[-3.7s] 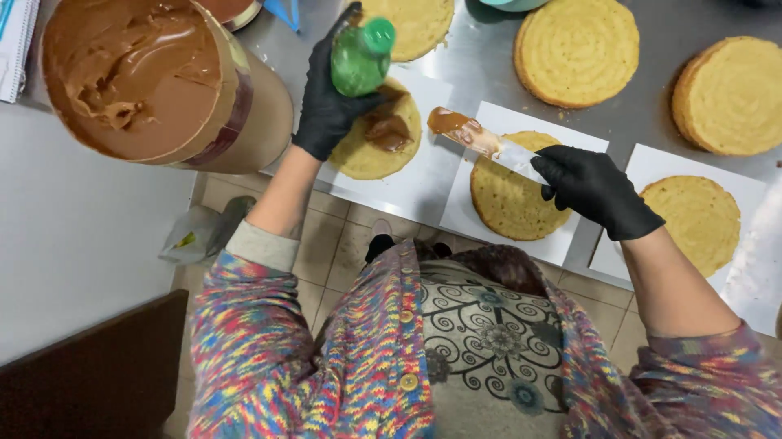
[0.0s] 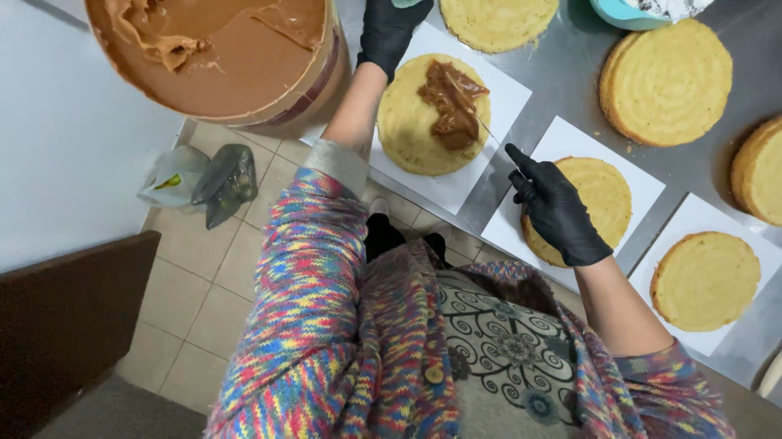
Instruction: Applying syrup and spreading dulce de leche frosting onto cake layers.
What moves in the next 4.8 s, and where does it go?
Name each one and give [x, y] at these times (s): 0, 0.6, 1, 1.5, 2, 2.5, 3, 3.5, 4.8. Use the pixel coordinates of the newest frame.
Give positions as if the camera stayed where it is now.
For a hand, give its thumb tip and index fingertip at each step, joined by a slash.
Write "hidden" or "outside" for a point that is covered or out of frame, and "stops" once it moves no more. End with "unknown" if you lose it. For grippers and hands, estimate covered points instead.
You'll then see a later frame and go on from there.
metal icing spatula with wooden handle: [503, 151] [514, 184] [522, 196] [524, 199] [489, 223] [497, 222] [521, 213] [478, 172] [473, 224]
left hand: [430, 1]/outside [408, 160]/[378, 78] [409, 184]/[412, 97] [409, 186]/[410, 99] [412, 186]/[408, 97] [410, 185]/[408, 97] [411, 185]/[406, 99] [410, 189]/[411, 105] [416, 183]/[405, 96]
right hand: [514, 183]/[508, 149] [523, 211]/[514, 179] [519, 216]/[511, 182] [523, 223]/[517, 190] [490, 239]/[486, 209] [499, 240]/[499, 211] [525, 236]/[511, 206] [479, 194]/[482, 166] [478, 245]/[468, 210]

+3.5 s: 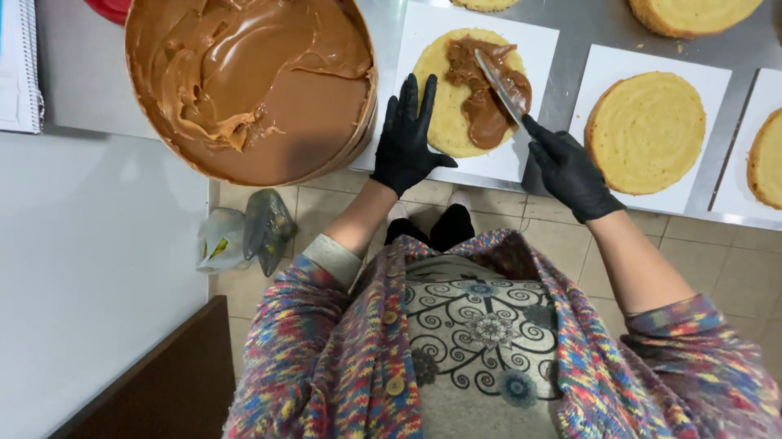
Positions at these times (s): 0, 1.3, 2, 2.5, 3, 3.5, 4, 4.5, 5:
metal icing spatula with wooden handle: [525, 122] [538, 179] [576, 109] [583, 141] [570, 139] [534, 151] [549, 113] [533, 131] [506, 114]
right hand: [534, 145]/[528, 114] [549, 198]/[527, 166] [584, 131]/[564, 98] [586, 164]/[575, 136] [590, 167]/[561, 133] [542, 179]/[537, 147] [561, 142]/[536, 102] [537, 161]/[534, 128] [509, 138]/[509, 104]

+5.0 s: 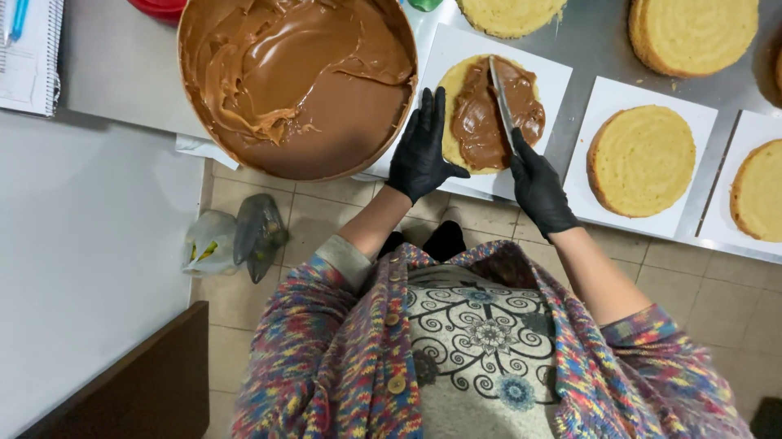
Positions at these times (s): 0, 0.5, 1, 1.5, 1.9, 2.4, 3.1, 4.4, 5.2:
metal icing spatula with wooden handle: [513, 137] [498, 148] [521, 165] [620, 158] [598, 139] [578, 94] [573, 146] [658, 78] [588, 169]
left hand: [470, 177]/[438, 90] [471, 176]/[435, 88] [472, 173]/[435, 87] [478, 172]/[447, 97] [476, 163]/[438, 100] [474, 162]/[439, 102] [480, 160]/[443, 100] [484, 176]/[444, 106] [494, 182]/[456, 110]
right hand: [514, 159]/[516, 127] [505, 166]/[499, 133] [535, 187]/[512, 152] [640, 181]/[599, 153] [629, 145]/[582, 138] [598, 96]/[566, 97] [578, 163]/[554, 139] [668, 94]/[662, 75] [595, 190]/[584, 174]

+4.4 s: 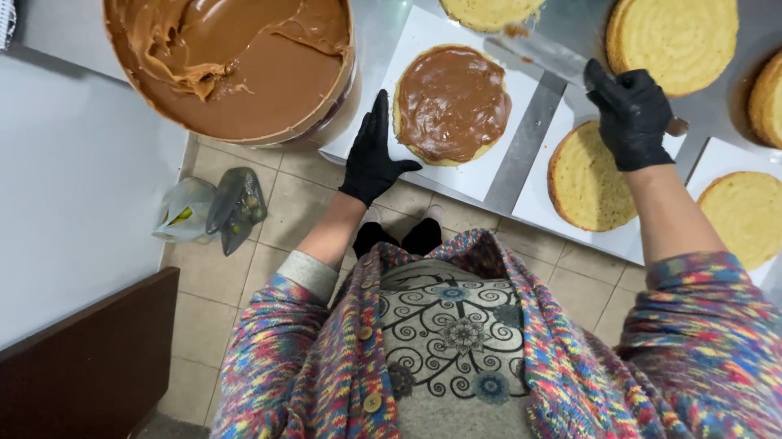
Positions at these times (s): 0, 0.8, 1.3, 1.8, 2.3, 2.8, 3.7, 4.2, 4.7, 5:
metal icing spatula with wooden handle: [586, 77] [518, 163] [440, 23] [391, 21] [361, 48] [350, 81] [328, 151] outside [412, 97] outside
left hand: [421, 166]/[380, 92] [429, 172]/[390, 97] [333, 213]/[290, 161] [315, 132]/[183, 67] [315, 128]/[181, 61] [316, 126]/[182, 61] [305, 115]/[157, 56] [314, 124]/[166, 57] [308, 123]/[167, 58] [306, 123]/[164, 58]
right hand: [596, 94]/[588, 75] [522, 185]/[515, 169] [450, 48]/outside [402, 38]/outside [376, 68]/[304, 30] [360, 98]/[327, 54] [306, 140]/[302, 107] outside outside outside

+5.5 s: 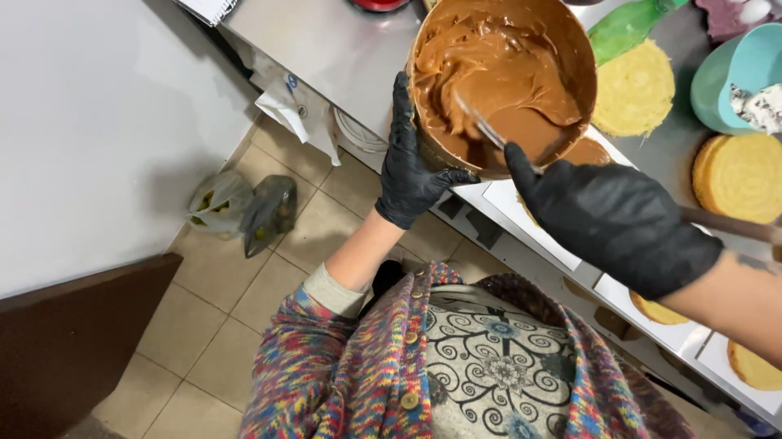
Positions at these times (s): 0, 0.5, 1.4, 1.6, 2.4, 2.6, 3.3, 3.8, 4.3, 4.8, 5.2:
metal icing spatula with wooden handle: [556, 177] [572, 113] [574, 116] [551, 135] [490, 198] [477, 189] [652, 250] [667, 231] [719, 206] [710, 191] [733, 161]
left hand: [479, 179]/[400, 86] [486, 180]/[397, 87] [491, 184]/[413, 87] [490, 181]/[406, 85] [484, 167]/[401, 91] [475, 161]/[403, 93] [557, 274]/[568, 194] [600, 172]/[672, 154] [641, 108]/[699, 95] [615, 87]/[664, 76] [622, 86]/[642, 78]
right hand: [559, 169]/[524, 129] [545, 126]/[526, 91] [557, 137]/[533, 84] [536, 144]/[517, 107] [481, 173]/[459, 155] [472, 166]/[452, 149] [646, 256]/[634, 221] [658, 216]/[642, 195] [716, 186]/[695, 167] [720, 217]/[708, 183] [727, 184]/[715, 142]

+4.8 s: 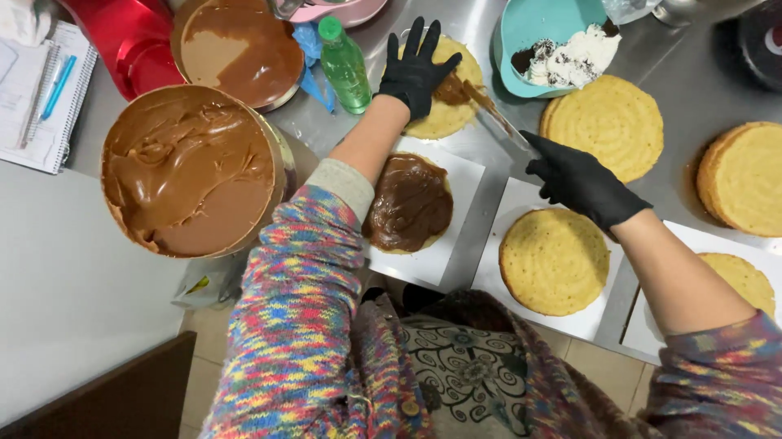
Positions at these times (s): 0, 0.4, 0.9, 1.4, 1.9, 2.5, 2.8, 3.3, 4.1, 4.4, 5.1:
metal icing spatula with wooden handle: [523, 144] [524, 111] [511, 126] [502, 122] [510, 117] [503, 136] [490, 157] [477, 178] [492, 136] [468, 134] [512, 172]
left hand: [429, 81]/[462, 53] [439, 74]/[455, 59] [423, 127]/[400, 68] [440, 147]/[403, 72] [439, 146]/[400, 75] [444, 144]/[396, 77] [442, 143]/[396, 76] [437, 150]/[402, 77] [425, 138]/[387, 77] stops
right hand: [540, 165]/[521, 137] [534, 132]/[500, 103] [513, 142]/[512, 113] [516, 147]/[486, 116] [517, 138]/[498, 109] [505, 165]/[502, 137] [493, 188]/[491, 157] [480, 203]/[473, 172] [497, 156]/[493, 127] [469, 151]/[467, 126] [518, 193]/[500, 163]

